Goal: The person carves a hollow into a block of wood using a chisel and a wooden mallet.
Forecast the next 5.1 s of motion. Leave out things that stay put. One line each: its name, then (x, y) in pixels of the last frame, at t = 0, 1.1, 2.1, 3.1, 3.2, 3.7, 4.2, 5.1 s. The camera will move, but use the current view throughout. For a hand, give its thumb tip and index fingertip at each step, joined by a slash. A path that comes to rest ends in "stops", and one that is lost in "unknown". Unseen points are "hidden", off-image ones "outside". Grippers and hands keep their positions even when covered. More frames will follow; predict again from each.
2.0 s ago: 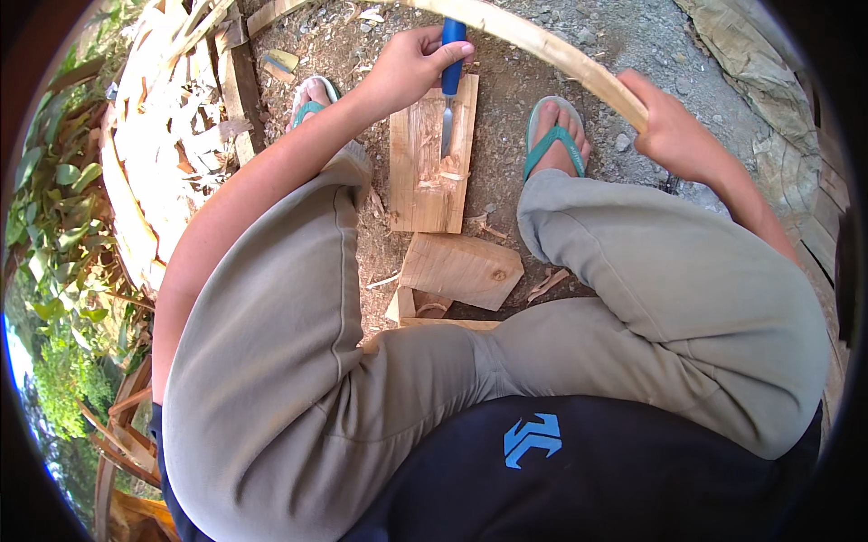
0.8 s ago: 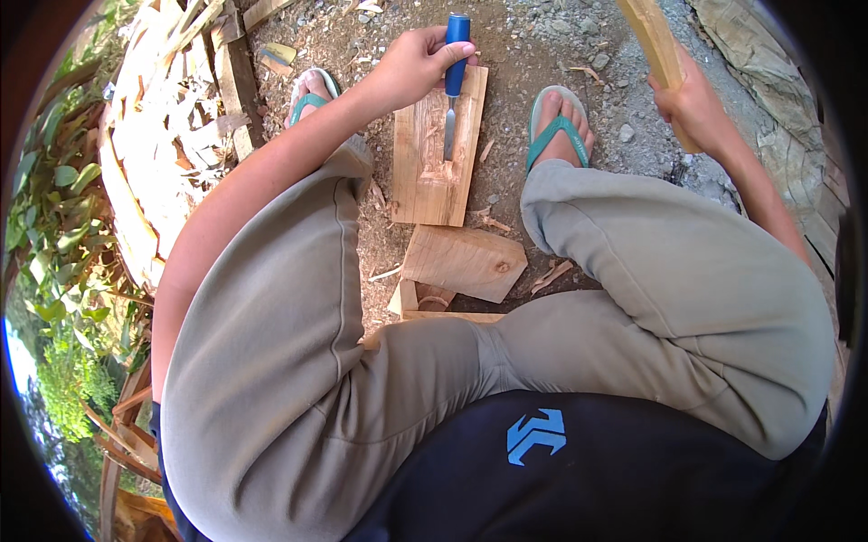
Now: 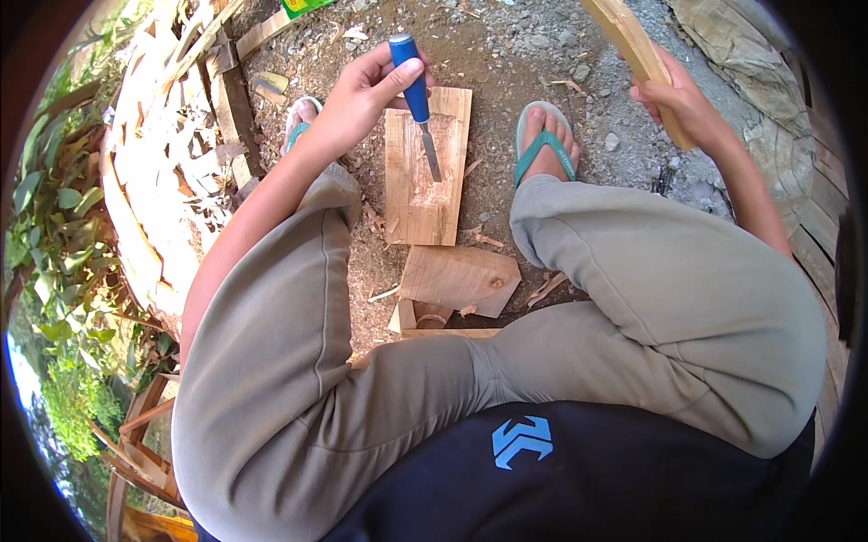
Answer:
blue-handled chisel: (418, 106) (394, 77) (425, 55) (426, 51) (428, 50) (428, 47) (418, 53) (428, 47)
long wooden stick mallet: (628, 38) (576, 35) (545, 26) outside outside outside outside outside
left hand: (417, 62)/(428, 63) (408, 71)/(417, 44) (451, 39)/(447, 13) (449, 7)/(446, 6) (450, 8)/(447, 9) (450, 7)/(444, 7) (434, 11)/(431, 14) (439, 10)/(435, 9)
right hand: (636, 95)/(620, 53) (606, 114)/(596, 90) (642, 154)/(627, 86) (649, 125)/(636, 94) (662, 110)/(643, 69) (693, 73)/(675, 40) (687, 101)/(664, 56) (640, 18)/outside

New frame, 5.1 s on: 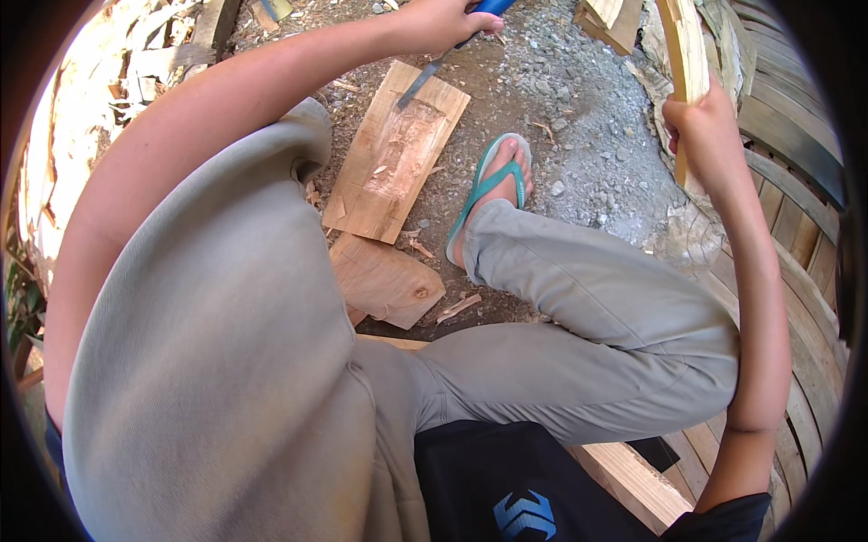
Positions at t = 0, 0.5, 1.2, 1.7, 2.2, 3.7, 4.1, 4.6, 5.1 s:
blue-handled chisel: (457, 45) (448, 43) (443, 40) (447, 40) (436, 44) stops
long wooden stick mallet: (685, 47) (596, 51) (598, 41) (655, 25) (589, 33) (692, 12) (635, 31) (572, 28) (659, 26)
left hand: (494, 21)/(484, 18) (486, 17)/(474, 16) (487, 18)/(472, 16) (482, 22)/(467, 11) (478, 19)/(461, 14) (478, 25)/(465, 26) (472, 30)/(459, 24) stops
right hand: (669, 114)/(658, 65) (640, 129)/(616, 72) (636, 131)/(619, 93) (636, 124)/(626, 64) (638, 128)/(616, 60) (662, 112)/(652, 64) (636, 134)/(618, 79) (631, 143)/(609, 92) (633, 133)/(628, 97)

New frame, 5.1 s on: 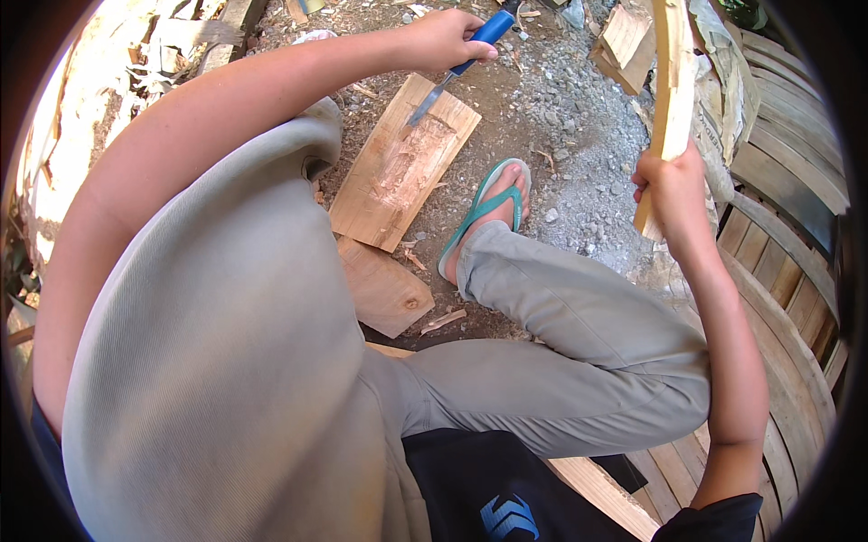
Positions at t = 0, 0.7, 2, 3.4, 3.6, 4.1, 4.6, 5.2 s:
blue-handled chisel: (460, 68) (449, 68) (454, 87) (455, 83) (458, 85) (446, 87) (441, 86) (444, 95)
long wooden stick mallet: (674, 79) (673, 79) (639, 85) (638, 89) (637, 89) (634, 90) (603, 90) (670, 85)
left hand: (493, 58)/(480, 45) (484, 55)/(472, 42) (490, 74)/(475, 61) (499, 72)/(488, 53) (507, 80)/(489, 56) (491, 68)/(471, 51) (480, 66)/(458, 54) (484, 80)/(463, 61)
right hand: (634, 175)/(633, 141) (639, 161)/(635, 126) (636, 190)/(629, 149) (662, 192)/(651, 151) (661, 192)/(651, 153) (650, 183)/(636, 131) (627, 189)/(610, 139) (643, 181)/(641, 148)

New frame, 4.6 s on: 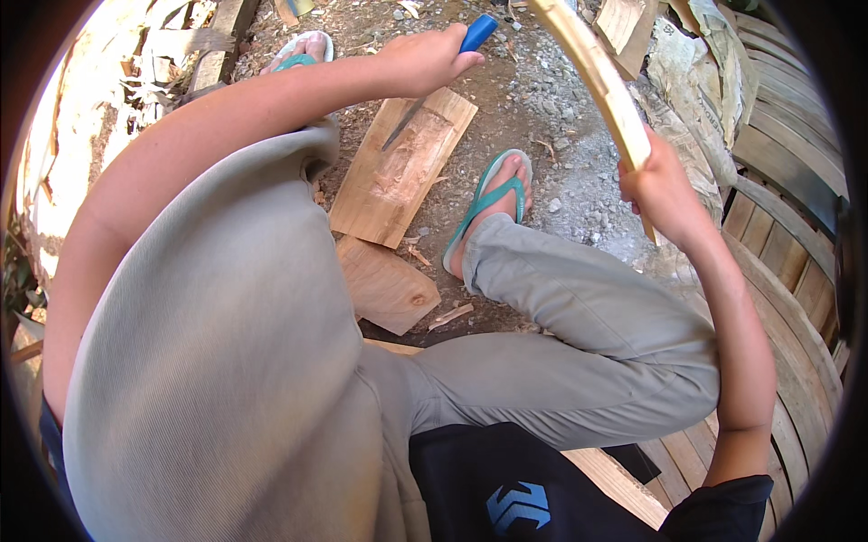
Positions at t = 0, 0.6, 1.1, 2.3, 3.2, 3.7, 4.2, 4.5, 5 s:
blue-handled chisel: (439, 81) (443, 90) (442, 97) (435, 107) (479, 62) (479, 70) (476, 63) (463, 72) (484, 66)
long wooden stick mallet: (602, 79) (669, 71) (563, 92) (629, 82) (653, 87) (659, 116) (653, 88) (613, 90) (648, 94)
left hand: (478, 60)/(455, 49) (482, 73)/(461, 55) (482, 81)/(460, 63) (471, 92)/(445, 75) (510, 61)/(513, 33) (506, 89)/(520, 57) (504, 73)/(504, 42) (493, 70)/(496, 38) (511, 83)/(525, 40)
right hand: (630, 177)/(611, 128) (646, 169)/(643, 135) (618, 200)/(601, 155) (631, 184)/(626, 144) (661, 169)/(650, 124) (675, 251)/(685, 186) (651, 219)/(658, 161) (641, 214)/(642, 158) (651, 212)/(652, 155)

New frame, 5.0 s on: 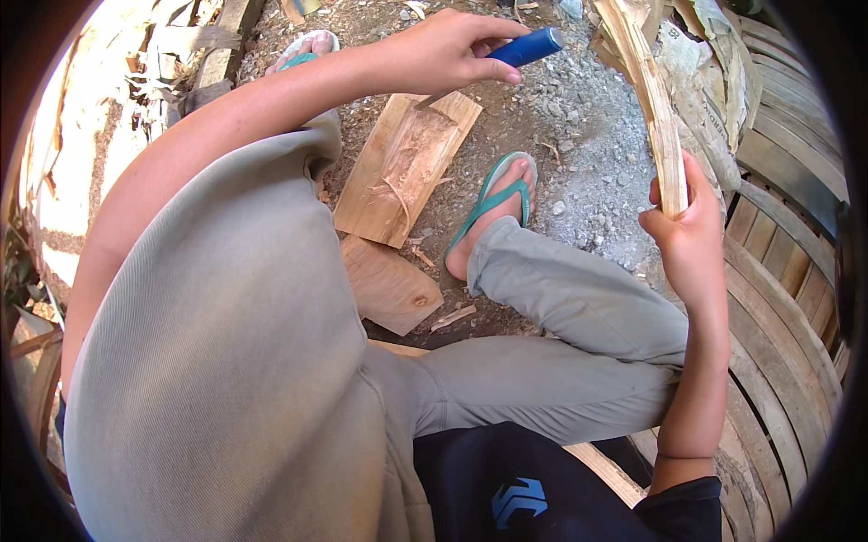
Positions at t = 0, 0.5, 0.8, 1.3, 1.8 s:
blue-handled chisel: (488, 66) (490, 88) (488, 72) (484, 64) (483, 58)
long wooden stick mallet: (651, 95) (601, 109) (606, 111) (692, 94) (604, 102)
left hand: (515, 83)/(529, 40) (511, 111)/(536, 73) (514, 92)/(535, 50) (514, 77)/(527, 38) (513, 66)/(522, 32)
right hand: (654, 213)/(655, 157) (637, 249)/(649, 183) (629, 241)/(641, 181) (648, 223)/(664, 162) (619, 226)/(622, 172)

